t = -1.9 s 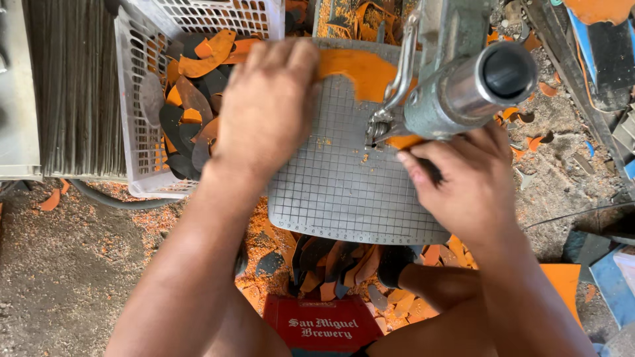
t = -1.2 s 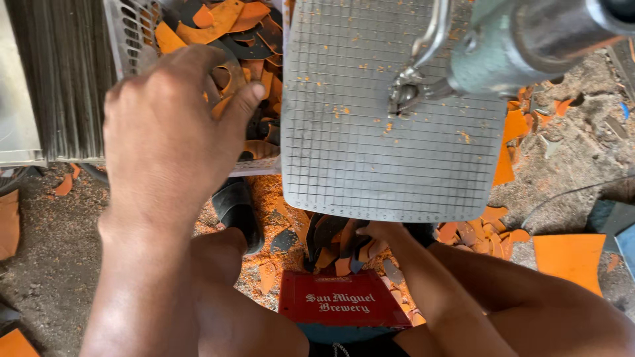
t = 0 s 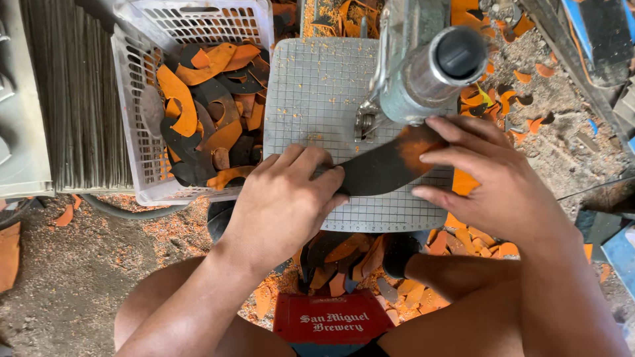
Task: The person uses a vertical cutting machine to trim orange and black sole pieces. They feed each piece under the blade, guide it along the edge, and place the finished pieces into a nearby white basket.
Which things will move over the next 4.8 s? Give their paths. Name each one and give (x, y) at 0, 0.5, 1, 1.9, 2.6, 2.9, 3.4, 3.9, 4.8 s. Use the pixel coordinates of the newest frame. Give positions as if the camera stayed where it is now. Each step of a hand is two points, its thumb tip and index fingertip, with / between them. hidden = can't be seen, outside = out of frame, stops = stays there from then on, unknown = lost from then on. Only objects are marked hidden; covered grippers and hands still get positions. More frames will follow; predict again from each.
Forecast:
black sole piece with orange patch and orange back: (385, 167) (395, 184) (392, 193) (406, 206) (409, 210) (409, 201) (420, 210) (419, 208) (422, 219)
left hand: (341, 203)/(337, 176) (370, 218)/(360, 204) (366, 222)/(358, 207) (368, 213)/(357, 186) (369, 198)/(353, 162) (371, 184)/(355, 148) (415, 261)/(397, 219) (426, 251)/(395, 208) (410, 237)/(398, 200)
right hand: (421, 191)/(430, 155) (428, 190)/(430, 171) (426, 197)/(428, 183) (419, 227)/(445, 218) (412, 235)/(448, 227) (411, 228)/(445, 217) (465, 248)/(456, 232) (442, 262)/(450, 238) (413, 269)/(429, 249)

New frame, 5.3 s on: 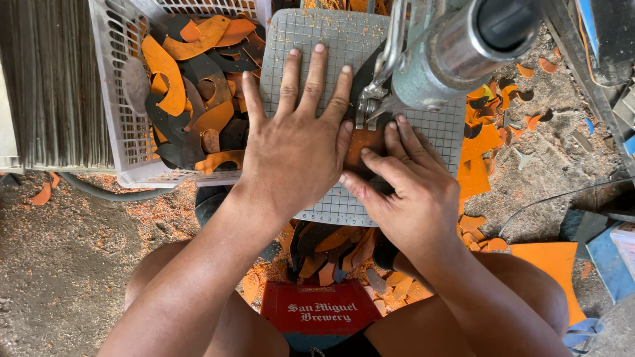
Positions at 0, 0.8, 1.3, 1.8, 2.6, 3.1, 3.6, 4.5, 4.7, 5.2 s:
black sole piece with orange patch and orange back: (367, 109) (368, 91) (371, 88) (373, 83) (382, 69) (385, 63) (389, 57) (172, 86) (166, 64) (167, 64)
left hand: (346, 123)/(344, 65) (380, 174)/(335, 113) (371, 159)/(343, 106) (370, 150)/(347, 98) (369, 131)/(360, 63) (366, 121)/(362, 53) (367, 120)/(378, 75) (167, 91)/(109, 72) (202, 96)/(156, 81) (233, 108)/(189, 96)
right hand: (345, 178)/(368, 152) (394, 162)/(403, 109) (387, 154)/(404, 106) (399, 137)/(404, 103) (409, 123)/(409, 96) (406, 121)/(408, 98) (407, 122)/(413, 106) (475, 168)/(483, 155) (362, 233)/(355, 216) (340, 257)/(332, 251)

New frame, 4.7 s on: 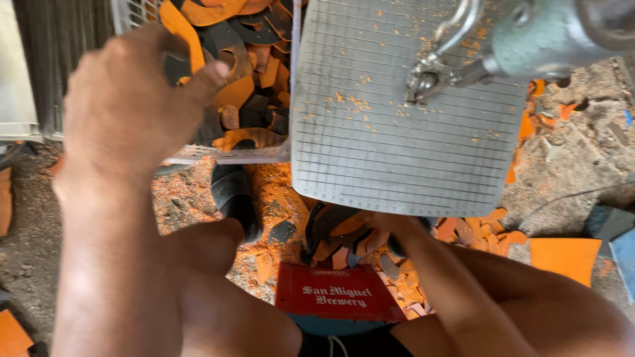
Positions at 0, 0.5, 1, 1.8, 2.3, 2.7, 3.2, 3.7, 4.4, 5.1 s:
dark brown-black curved sole piece: hidden (324, 248) (493, 137) (447, 148) (429, 128) (423, 121) (419, 117) (412, 115) (404, 108) (401, 97)
left hand: (223, 69)/(176, 51) (255, 83)/(209, 68) (305, 87)/(274, 80) (380, 204)/(379, 161) (378, 173)/(375, 132) (378, 162)/(373, 123) (372, 151)/(366, 112) (364, 134)/(355, 96) (349, 110)/(332, 62) (347, 77)/(323, 22)
right hand: (370, 218)/(364, 201) (348, 241)/(340, 235) (490, 193)/(495, 177) (466, 189)/(474, 132) (457, 155)/(473, 107) (453, 142)/(469, 96) (440, 136)/(469, 91) (429, 142)/(463, 106) (412, 148)/(463, 121) (393, 136)/(449, 113)

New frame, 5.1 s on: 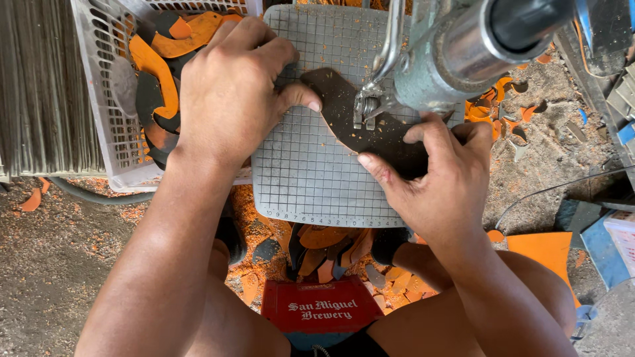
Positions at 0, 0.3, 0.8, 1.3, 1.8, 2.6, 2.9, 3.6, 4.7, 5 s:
left hand: (313, 107)/(286, 58) (313, 105)/(285, 44) (117, 276)/(105, 278) (78, 260)/(66, 261) outside (367, 188)/(324, 111) (374, 182)/(327, 100) (354, 138)/(338, 76) (350, 103)/(361, 52) (357, 136)/(334, 98)
right hand: (360, 161)/(409, 139) (358, 159)/(410, 136) (502, 271)/(529, 271) (487, 267)/(502, 263) (526, 242)/(540, 218) (415, 187)/(414, 154) (403, 194)/(411, 159) (370, 193)/(391, 162) (342, 177)/(371, 149) (400, 188)/(384, 161)

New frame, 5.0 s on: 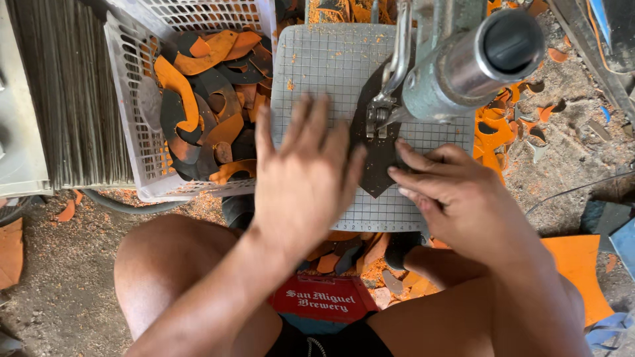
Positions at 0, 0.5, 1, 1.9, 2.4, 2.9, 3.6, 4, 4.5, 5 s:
dark brown-black curved sole piece: (373, 134) (371, 128) (368, 121) (367, 108) (369, 97) (371, 89) (352, 78) (330, 75) (322, 91) (314, 134)
left hand: (363, 147)/(339, 111) (386, 187)/(347, 143) (374, 181)/(345, 126) (361, 161)/(347, 104) (353, 148)/(348, 91) (352, 137)/(349, 77) (338, 159)/(334, 107) (327, 161)/(338, 125) (340, 194)/(340, 146) (323, 191)/(329, 147)
right hand: (408, 197)/(391, 170) (400, 192)/(407, 126) (388, 186)/(406, 124) (375, 168)/(401, 114) (370, 160)/(400, 112) (364, 149)/(400, 97) (382, 152)/(403, 131) (394, 155)/(396, 140) (405, 154)/(396, 148) (354, 226)/(363, 143)

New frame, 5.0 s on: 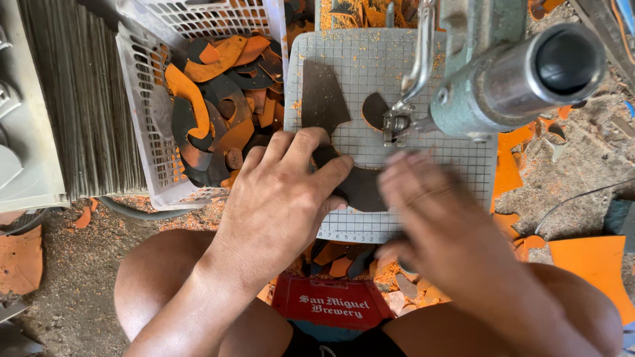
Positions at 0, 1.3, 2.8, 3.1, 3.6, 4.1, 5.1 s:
dark brown-black curved sole piece: (329, 149) (342, 134) (340, 131) (338, 132) (338, 121) (337, 118) (325, 115)
left hand: (339, 207)/(345, 162) (349, 181)/(358, 135) (358, 185)/(356, 148) (362, 178)/(360, 137) (358, 170)/(356, 126) (358, 165)/(355, 124) (362, 161)/(345, 119)
right hand: (372, 243)/(381, 158) (431, 144)/(417, 134) (419, 132)/(426, 116) (425, 121)/(429, 106) (424, 112)/(427, 100) (422, 101)/(425, 89) (419, 89)/(423, 81)

